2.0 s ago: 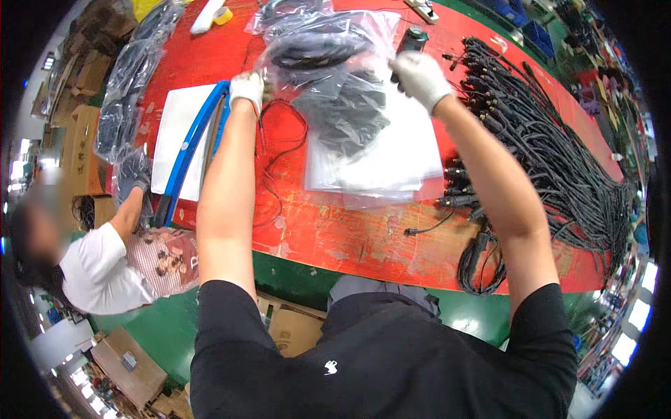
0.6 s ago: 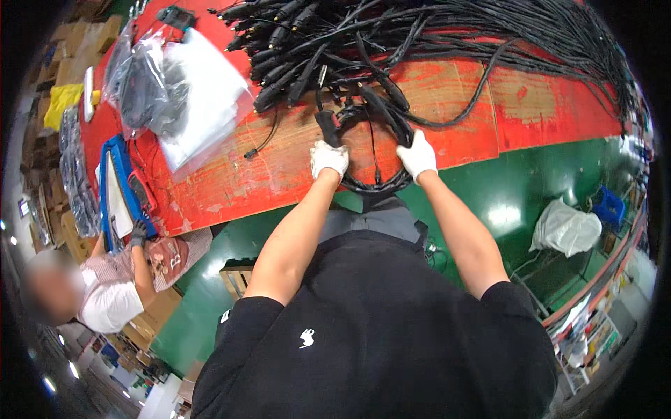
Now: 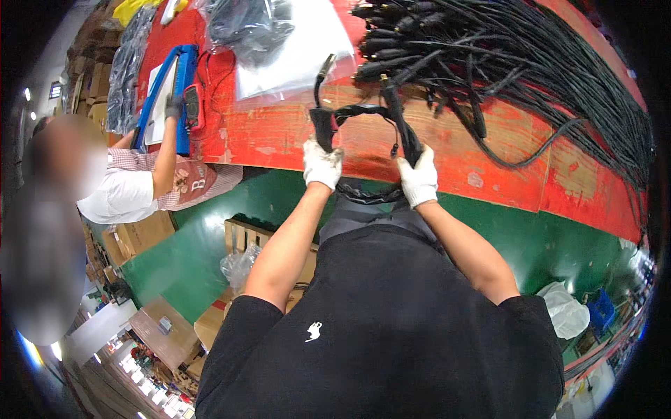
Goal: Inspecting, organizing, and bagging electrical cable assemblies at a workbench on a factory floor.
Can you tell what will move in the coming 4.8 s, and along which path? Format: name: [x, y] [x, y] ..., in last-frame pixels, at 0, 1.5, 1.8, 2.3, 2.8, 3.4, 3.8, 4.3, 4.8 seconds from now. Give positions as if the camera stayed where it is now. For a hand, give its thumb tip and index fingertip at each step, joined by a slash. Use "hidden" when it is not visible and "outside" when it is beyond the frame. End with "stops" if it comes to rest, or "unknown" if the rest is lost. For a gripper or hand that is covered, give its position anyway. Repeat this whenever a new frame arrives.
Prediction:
coiled black torch cable: [367, 150] [301, 137] stops
left hand: [338, 151]/[322, 139] [284, 113]/[277, 103] [281, 92]/[280, 85] [275, 70]/[278, 69] [275, 72]/[273, 70] [294, 78]/[289, 77] [294, 81]/[288, 79] [284, 85]/[283, 80] [260, 94]/[260, 103]
right hand: [404, 158]/[423, 146] [347, 90]/[355, 90] [331, 64]/[329, 56] [309, 69]/[306, 52] [311, 59]/[310, 53] [302, 65]/[309, 60] [321, 62]/[324, 62] [349, 52]/[347, 46] [337, 59]/[341, 65]

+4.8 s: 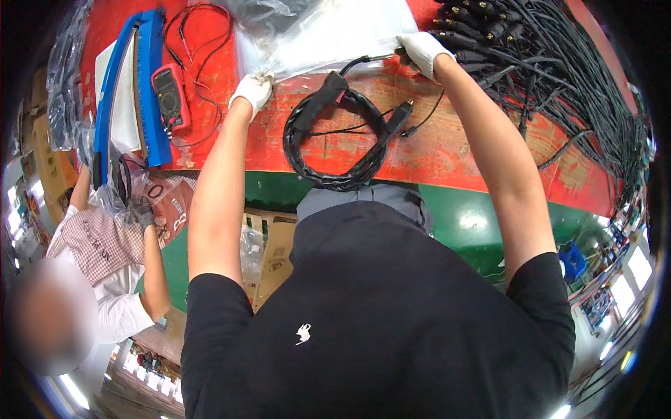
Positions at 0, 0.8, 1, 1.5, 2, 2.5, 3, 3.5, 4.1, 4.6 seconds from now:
coiled black torch cable: [338, 136] [338, 136] [338, 136] [338, 136] [338, 136] [336, 134] [338, 129] [338, 134] [338, 128] [331, 123]
clear plastic bag: [333, 34] [330, 42] [331, 48] [332, 61] [337, 70] [335, 78] [332, 80] [331, 84] [340, 82] [332, 78]
left hand: [273, 72]/[272, 84] [288, 91]/[276, 88] [290, 100]/[279, 100] [287, 112]/[273, 111] [285, 115]/[275, 116] [278, 117]/[273, 124] [274, 130]/[268, 131] [277, 131]/[273, 133] [367, 126]/[357, 109] [401, 105]/[384, 91]
right hand: [396, 40]/[398, 47] [392, 55]/[400, 55] [394, 66]/[401, 69] [400, 106]/[406, 106] [402, 91]/[398, 100] [394, 117]/[396, 126] [399, 115]/[398, 117] [395, 119]/[397, 116] [395, 111]/[399, 108] [395, 106]/[403, 90]

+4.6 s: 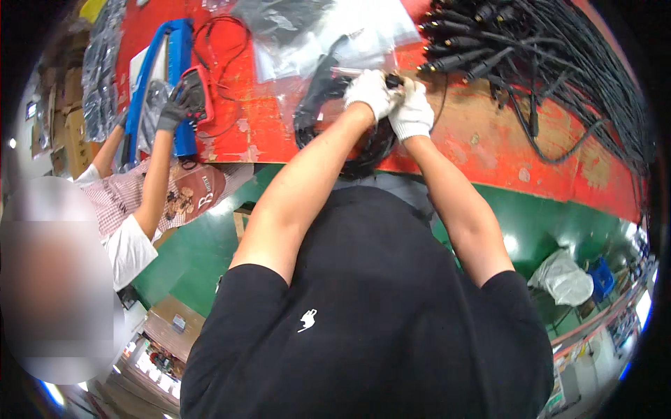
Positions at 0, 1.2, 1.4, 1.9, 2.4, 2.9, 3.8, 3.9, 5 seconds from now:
coiled black torch cable: [338, 113] [342, 118] [344, 119] [344, 119] [346, 116] [339, 116] outside outside outside
clear plastic bag: [338, 73] [339, 83] [343, 85] [338, 96] [345, 109] [339, 110] outside outside outside
left hand: [402, 92]/[386, 82] [333, 135]/[306, 119] [336, 123]/[312, 103] [294, 134]/[289, 139] [304, 163]/[300, 167] [285, 157]/[289, 169] [139, 45]/[152, 42] [152, 44]/[164, 42] [507, 132]/[499, 130]
right hand: [398, 96]/[404, 81] [400, 100]/[410, 91] [398, 102]/[412, 91] [401, 110]/[407, 113] [405, 137]/[412, 143] [408, 139]/[412, 154] outside outside [473, 251]/[467, 252]

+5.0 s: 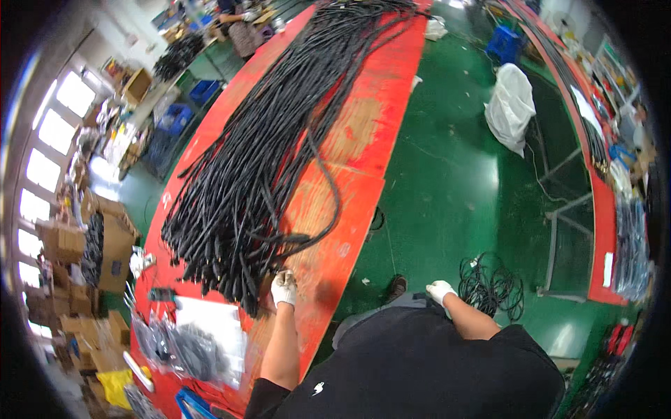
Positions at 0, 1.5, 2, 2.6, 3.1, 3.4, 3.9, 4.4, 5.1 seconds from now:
long black torch cable: hidden [373, 58] [373, 58] [373, 58] [404, 54] [411, 55] [417, 50] [412, 35] [405, 53]
left hand: [297, 271]/[298, 275] [393, 94]/[389, 103] [408, 62]/[406, 68] [413, 26]/[406, 27] [417, 9]/[413, 13] [419, 0]/[418, 3] [424, 5]/[422, 9] outside [437, 12]/[434, 18]
right hand: [428, 287]/[431, 290] [488, 141]/[488, 145] [462, 57]/[462, 60] [444, 22]/[444, 24] [396, 6]/[397, 9] [381, 5]/[382, 7] outside outside [425, 12]/[419, 14]

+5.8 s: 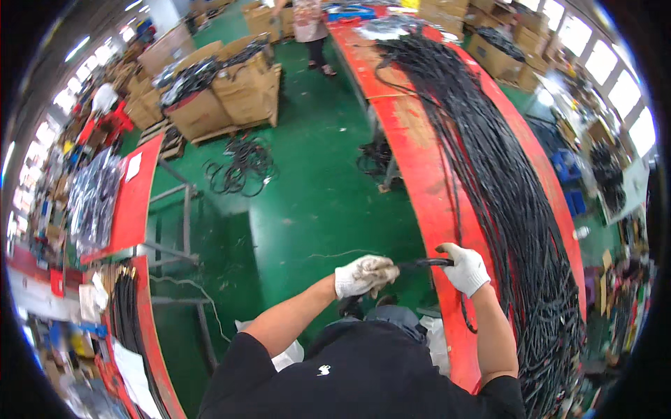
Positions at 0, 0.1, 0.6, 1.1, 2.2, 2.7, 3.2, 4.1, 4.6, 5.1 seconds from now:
long black torch cable: [457, 251] [453, 251] [344, 179] [366, 143] [391, 124] [384, 128] [373, 128] [361, 115] [313, 88] [334, 94]
left hand: [395, 274]/[392, 278] [364, 248]/[366, 246] [210, 129]/[212, 136] [239, 90]/[244, 99] [419, 67]/[415, 81] [413, 64]/[414, 78] [404, 64]/[410, 80] [379, 46]/[382, 61] [317, 25]/[322, 36] [333, 34]/[336, 44]
right hand: [443, 262]/[445, 251] [433, 251]/[435, 241] [441, 193]/[441, 188] [460, 163]/[454, 158] [422, 72]/[427, 75] [424, 72]/[424, 79] [424, 77]/[420, 84] [421, 97]/[422, 102] [430, 136]/[434, 138] [475, 135]/[482, 136]

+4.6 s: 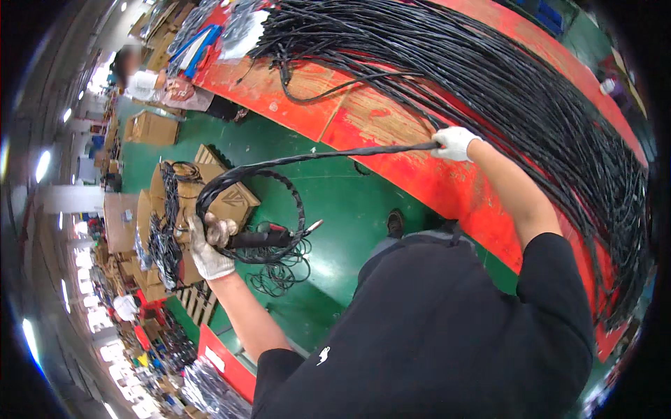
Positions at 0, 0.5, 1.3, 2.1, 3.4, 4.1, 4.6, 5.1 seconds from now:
long black torch cable: [262, 199] [275, 180] [224, 176] [274, 151] [173, 88] [203, 67] [224, 68] [242, 72]
left hand: [188, 218]/[210, 219] [212, 182]/[231, 187] [190, 179]/[201, 178] [261, 121]/[274, 127] [158, 101]/[163, 104] [196, 51]/[200, 59] [223, 47]/[225, 55] [241, 56]/[248, 64]
right hand: [436, 154]/[440, 147] [500, 128]/[509, 123] [358, 161]/[351, 157] [267, 138]/[266, 121] [267, 44]/[276, 43] [259, 86]/[263, 82] [230, 111]/[237, 111] [233, 81]/[240, 71]

